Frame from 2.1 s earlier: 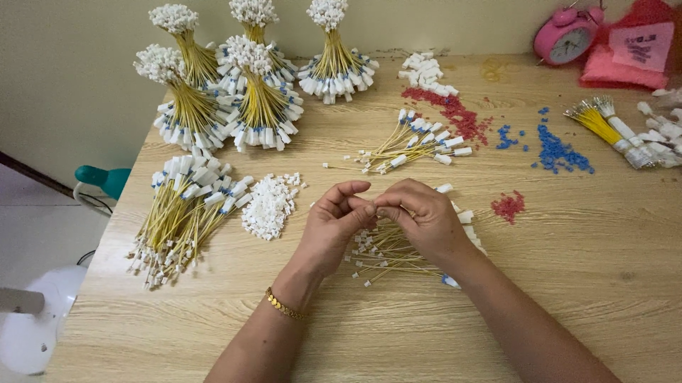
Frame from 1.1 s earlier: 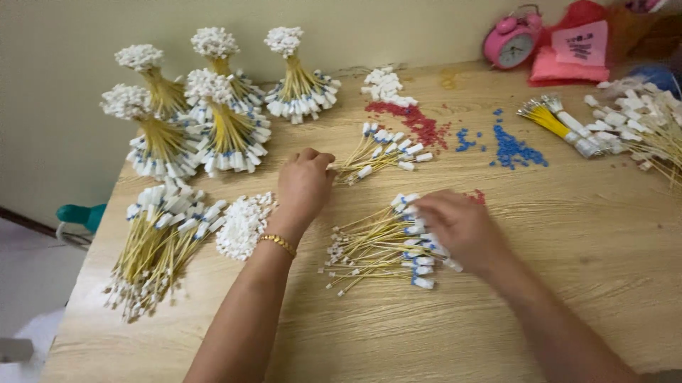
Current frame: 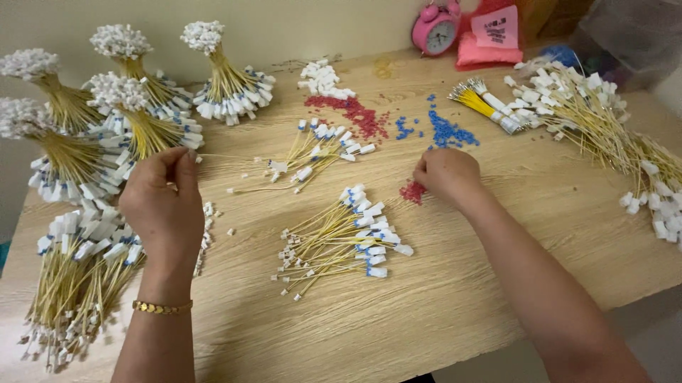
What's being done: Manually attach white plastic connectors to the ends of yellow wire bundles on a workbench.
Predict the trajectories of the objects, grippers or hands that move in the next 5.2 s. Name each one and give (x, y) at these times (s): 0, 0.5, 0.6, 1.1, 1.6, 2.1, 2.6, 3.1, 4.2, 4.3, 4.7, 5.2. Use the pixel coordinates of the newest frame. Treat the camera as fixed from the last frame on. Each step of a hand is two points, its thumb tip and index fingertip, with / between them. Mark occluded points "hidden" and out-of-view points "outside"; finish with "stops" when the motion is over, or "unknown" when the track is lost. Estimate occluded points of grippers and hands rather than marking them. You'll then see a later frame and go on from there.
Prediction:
yellow wire with white connectors: (240, 160) (222, 172) (228, 163) (288, 192) (300, 210) (314, 213) (323, 218) (307, 215) hidden hidden hidden hidden
yellow wire with white connectors: hidden hidden hidden (260, 191) (260, 191) (260, 191) (260, 191) (265, 189) (276, 191) (283, 193) (243, 187) (246, 204)
left hand: (190, 153)/(185, 157) (185, 168)/(187, 164) (178, 164)/(183, 160) (266, 204)/(264, 193) (284, 214)/(281, 197) (287, 216)/(284, 197) (292, 221)/(289, 200) (226, 200)/(221, 187) (249, 196)/(247, 189) (256, 199)/(253, 192) (197, 190)/(200, 184) (229, 205)/(226, 191)
right hand: (417, 176)/(421, 177) (423, 155)/(428, 156) (421, 155)/(421, 155) (320, 196)/(312, 190) (293, 214)/(290, 204) (296, 218)/(294, 212) (302, 221)/(296, 216) (325, 213)/(320, 203) (410, 177)/(416, 176) (407, 178)/(414, 178) (405, 167)/(413, 164) (314, 198)/(310, 192)

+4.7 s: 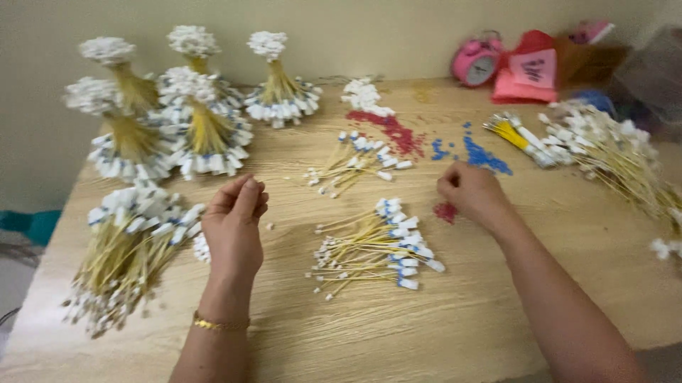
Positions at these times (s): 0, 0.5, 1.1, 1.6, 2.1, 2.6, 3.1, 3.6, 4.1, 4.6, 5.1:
yellow wire with white connectors: (293, 186) (300, 201) (332, 208) (344, 213) (353, 215) (360, 220) hidden hidden hidden hidden hidden
yellow wire with white connectors: hidden hidden hidden hidden hidden hidden hidden hidden hidden (317, 192) (323, 204)
yellow wire with white connectors: hidden hidden hidden hidden hidden hidden hidden (344, 180) (340, 184) (332, 190) (332, 190)
left hand: (250, 184)/(252, 178) (282, 201)/(280, 187) (317, 214)/(315, 196) (323, 216)/(322, 197) (323, 218)/(320, 196) (294, 189)/(293, 179) (317, 194)/(301, 188) (300, 178)/(296, 163) (294, 187)/(293, 175) (279, 191)/(281, 180) (304, 204)/(309, 195)
right hand: (439, 187)/(446, 185) (362, 204)/(357, 197) (326, 209)/(326, 203) (332, 214)/(333, 209) (337, 216)/(332, 212) (349, 230)/(342, 222) (482, 206)/(479, 197) (454, 200)/(460, 200) (452, 190)/(458, 188) (389, 187)/(385, 183) (328, 206)/(324, 198)

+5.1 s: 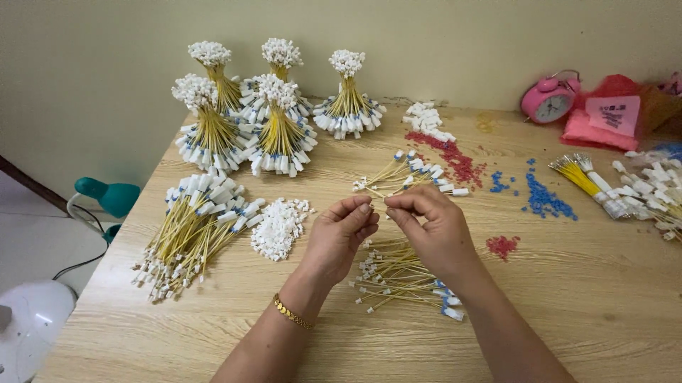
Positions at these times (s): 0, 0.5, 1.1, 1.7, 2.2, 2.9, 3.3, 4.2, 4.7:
yellow wire with white connectors: (382, 211) (402, 219) (404, 222) (412, 227) hidden hidden hidden hidden hidden
yellow wire with white connectors: hidden hidden hidden hidden (384, 177) (385, 191) (387, 190) (377, 199) (391, 217)
left hand: (363, 207)/(369, 200) (376, 216)/(372, 200) (374, 215)/(372, 196) (347, 195)/(343, 183) (349, 178)/(345, 176) (348, 199)/(348, 194) (350, 201)/(350, 194) (354, 205)/(353, 193) (366, 215)/(365, 200)
right hand: (391, 212)/(388, 204) (388, 221)/(384, 212) (393, 222)/(388, 215) (387, 233)/(382, 225) (537, 240)/(537, 233) (522, 235)/(525, 236) (536, 239)/(537, 234) (388, 210)/(382, 202) (377, 216)/(375, 209)

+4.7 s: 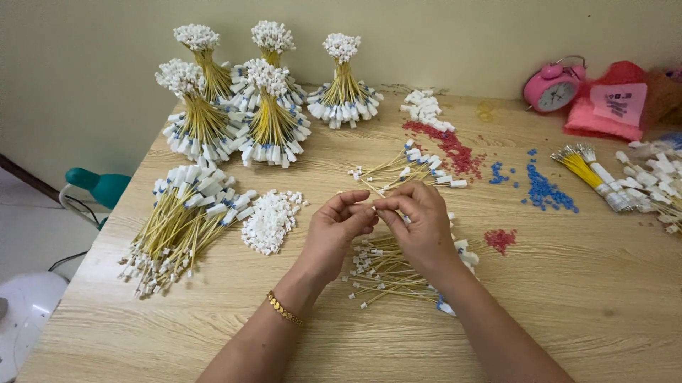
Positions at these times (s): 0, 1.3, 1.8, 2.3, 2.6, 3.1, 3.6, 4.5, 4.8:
yellow wire with white connectors: (394, 214) (406, 230) hidden hidden hidden hidden hidden hidden hidden
yellow wire with white connectors: hidden hidden hidden hidden (396, 170) (385, 183) (387, 188) (401, 214) (401, 218)
left hand: (368, 211)/(367, 196) (351, 201)/(357, 186) (352, 176)/(363, 170) (366, 179)/(361, 171) (365, 166)/(363, 164) (347, 182)/(350, 178) (356, 197)/(362, 190) (375, 214)/(373, 194) (376, 216)/(375, 195)
right hand: (380, 213)/(378, 205) (379, 230)/(381, 226) (518, 237)/(515, 226) (533, 231)/(533, 226) (522, 232)/(522, 229) (517, 226)/(520, 228) (447, 206)/(444, 201) (387, 216)/(387, 206) (383, 221)/(381, 215)

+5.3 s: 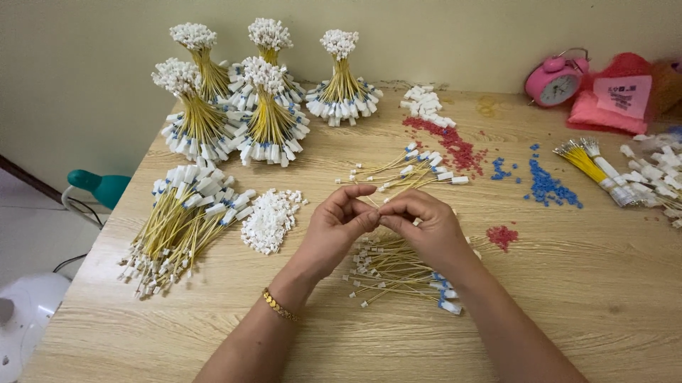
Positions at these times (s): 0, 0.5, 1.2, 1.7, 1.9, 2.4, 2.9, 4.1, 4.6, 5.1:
yellow wire with white connectors: (389, 200) (389, 200) (389, 200) (397, 178) (399, 179) (396, 183) (384, 193) (387, 216) (389, 221) (399, 226)
left hand: (376, 216)/(375, 190) (372, 217)/(375, 185) (355, 176)/(354, 174) (364, 167)/(360, 164) (365, 174)/(362, 170) (359, 174)/(357, 170) (356, 198)/(360, 195) (362, 211)/(362, 200) (364, 211)/(363, 198) (363, 207)/(367, 194)
right hand: (384, 221)/(382, 214) (384, 222)/(381, 215) (526, 207)/(527, 200) (509, 223)/(512, 222) (514, 216)/(519, 217) (504, 193)/(501, 196) (413, 214)/(405, 207) (374, 217)/(374, 211) (377, 219)/(375, 212) (380, 224)/(374, 219)

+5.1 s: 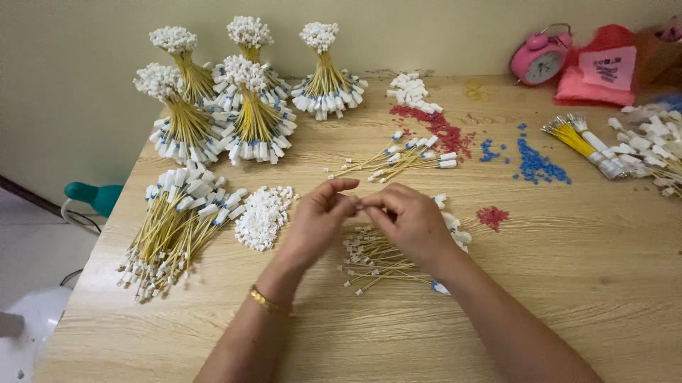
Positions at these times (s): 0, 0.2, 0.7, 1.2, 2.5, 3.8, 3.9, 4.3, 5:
yellow wire with white connectors: (364, 164) (363, 162) (363, 161) (371, 176) (367, 177) (373, 196) (374, 198) (375, 200) (377, 203)
left hand: (351, 196)/(355, 182) (330, 177)/(327, 172) (334, 164)/(328, 162) (343, 187)/(343, 181) (338, 188)/(338, 181) (348, 196)/(347, 182) (350, 198)/(350, 183) (348, 199)/(349, 182) (350, 201)/(351, 175)
right hand: (369, 211)/(363, 207) (390, 228)/(383, 218) (520, 212)/(518, 203) (522, 203)/(521, 195) (401, 190)/(396, 184) (363, 196)/(359, 190) (361, 198)/(358, 192) (360, 201)/(363, 195) (360, 207)/(356, 204)

